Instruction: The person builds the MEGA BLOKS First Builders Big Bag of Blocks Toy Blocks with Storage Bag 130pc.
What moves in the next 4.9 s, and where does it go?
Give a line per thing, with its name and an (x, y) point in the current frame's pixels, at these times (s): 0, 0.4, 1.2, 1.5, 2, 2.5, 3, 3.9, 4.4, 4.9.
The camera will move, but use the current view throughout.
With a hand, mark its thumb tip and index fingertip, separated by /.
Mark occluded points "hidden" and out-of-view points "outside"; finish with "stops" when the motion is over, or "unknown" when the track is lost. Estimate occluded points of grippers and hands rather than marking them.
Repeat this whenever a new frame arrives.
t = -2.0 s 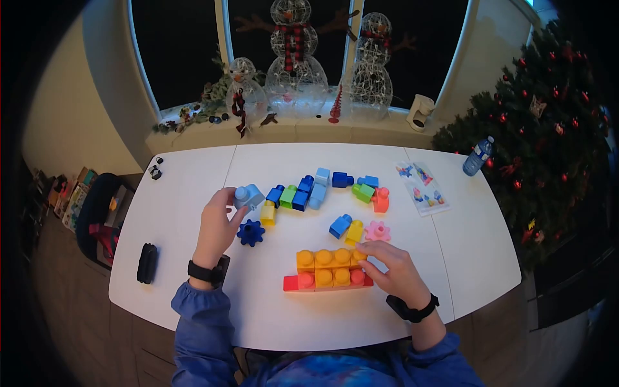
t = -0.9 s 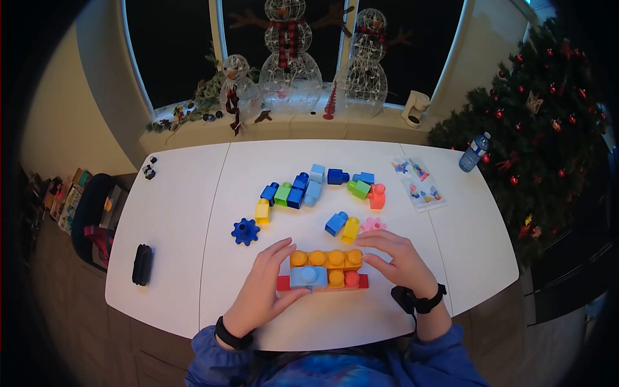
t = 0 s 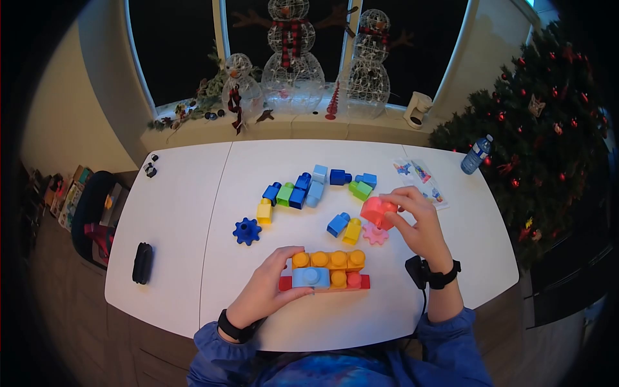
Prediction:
coral block with axle peg: (378, 212) (345, 276) stops
yellow block: (264, 212) (264, 212) (264, 212) (264, 207) (283, 219) (300, 256) stops
dark blue block: (272, 193) (272, 193) (272, 193) (272, 193) (272, 193) (272, 193) (273, 191) (331, 240) (320, 255) (321, 255)
left hand: (311, 292)/(302, 249) (311, 292)/(302, 249) (307, 291)/(303, 248) (272, 212)/(260, 196) (278, 228)/(277, 203) (292, 269)/(297, 249) (274, 201)/(270, 185) (316, 262)/(313, 225) (313, 287)/(305, 240) (294, 208)/(285, 190)
right hand: (389, 213)/(386, 200) (354, 284)/(356, 270) (352, 283)/(353, 273) (351, 284)/(354, 274) (351, 285)/(354, 274) (351, 284)/(354, 275) (352, 285)/(355, 275) (340, 257)/(341, 216) (329, 266)/(326, 252) (351, 277)/(352, 259)

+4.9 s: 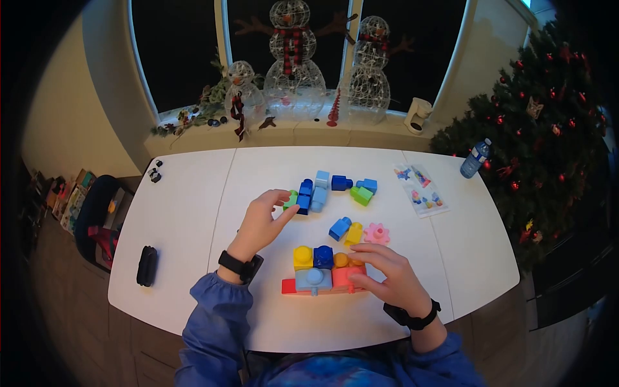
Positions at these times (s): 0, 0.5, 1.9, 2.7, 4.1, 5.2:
yellow block: (354, 233) (354, 233) (354, 233) (354, 232) (360, 251) hidden
dark blue block: (303, 204) hidden (341, 256) stops
left hand: (297, 213)/(288, 196) (306, 211)/(296, 194) (323, 281)/(318, 242) (318, 276)/(313, 254) stops
right hand: (352, 278)/(353, 261) (352, 280)/(356, 266) (347, 263)/(344, 246) (349, 245)/(354, 222) (363, 261)/(364, 248) unknown

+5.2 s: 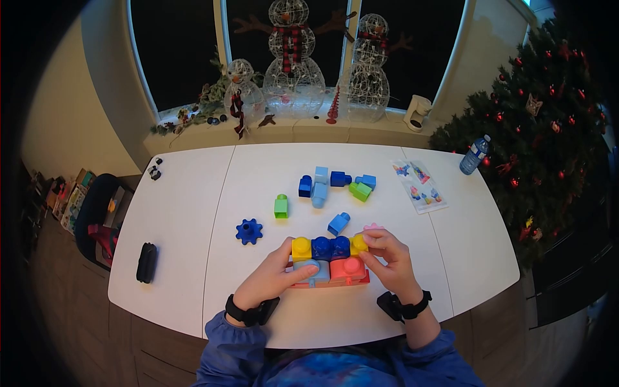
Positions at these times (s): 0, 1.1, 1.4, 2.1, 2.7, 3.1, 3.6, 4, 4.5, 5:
dark blue block: (306, 186) (306, 186) (306, 186) (306, 186) (301, 190) (323, 203) (321, 238) stops
dark blue block: (340, 179) (340, 179) (340, 179) (340, 179) (340, 179) (340, 179) (340, 179) (340, 179) (339, 171) (345, 229)
green block: (281, 206) (290, 230) (299, 241) stops
left hand: (316, 267)/(311, 247) (284, 244)/(279, 211) (290, 255)/(289, 226) (312, 276)/(298, 228) stops

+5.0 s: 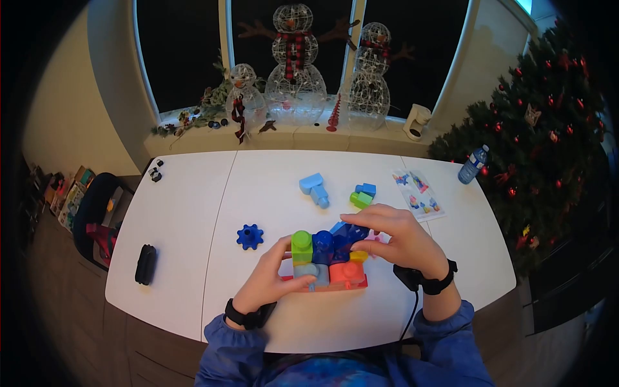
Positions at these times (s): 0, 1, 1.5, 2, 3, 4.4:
green block: (361, 200) (360, 199) (366, 213) (362, 242) stops
medium blue block: (337, 227) (337, 227) (337, 227) (337, 227) (342, 221) (325, 234)
right hand: (354, 251)/(345, 219) (362, 204)/(362, 193) (369, 227)/(369, 194) (362, 256)/(362, 232) (350, 228)/(340, 215) (362, 194)/(360, 179)

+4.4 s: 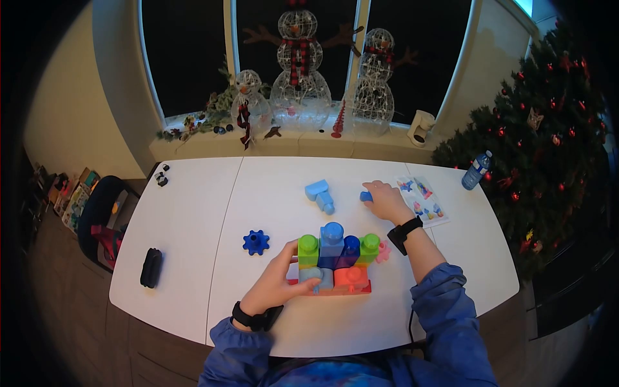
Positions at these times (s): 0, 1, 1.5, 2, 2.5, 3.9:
medium blue block: (367, 196) (354, 237) (354, 244) stops
wide rounded light blue block: (316, 189) (316, 189) (316, 189) (324, 191) (340, 201) (345, 225)
right hand: (367, 201)/(365, 185) (358, 254)/(356, 225) (341, 190)/(328, 176) (334, 199)/(318, 188) (342, 219)/(334, 206) (353, 235)/(343, 216)

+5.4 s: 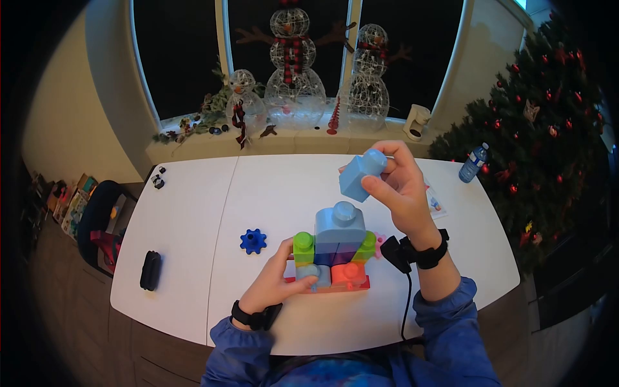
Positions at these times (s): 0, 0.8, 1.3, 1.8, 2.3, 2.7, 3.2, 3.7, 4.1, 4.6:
small light blue block: (361, 174) (346, 197) (342, 193) stops
dark blue gear piece: (253, 241) (253, 241) (253, 241) (253, 241) (254, 241) (268, 272) (311, 295) (313, 290) (313, 288) (313, 284)
left hand: (316, 280)/(304, 238) (324, 270)/(310, 225) (325, 251)/(317, 227) (299, 241)/(289, 210) (256, 245)/(246, 234) (273, 287)/(264, 269) (316, 311)/(307, 283) (315, 304)/(289, 248) (319, 301)/(298, 234) (313, 274)/(305, 224)
right hand: (353, 187)/(360, 159) (351, 247)/(357, 192) (339, 255)/(347, 227) (345, 254)/(352, 220) (360, 254)/(367, 226) (360, 252)/(368, 226) (361, 252)/(368, 226) (361, 253)/(368, 226) (360, 252)/(368, 227) (374, 247)/(375, 229)

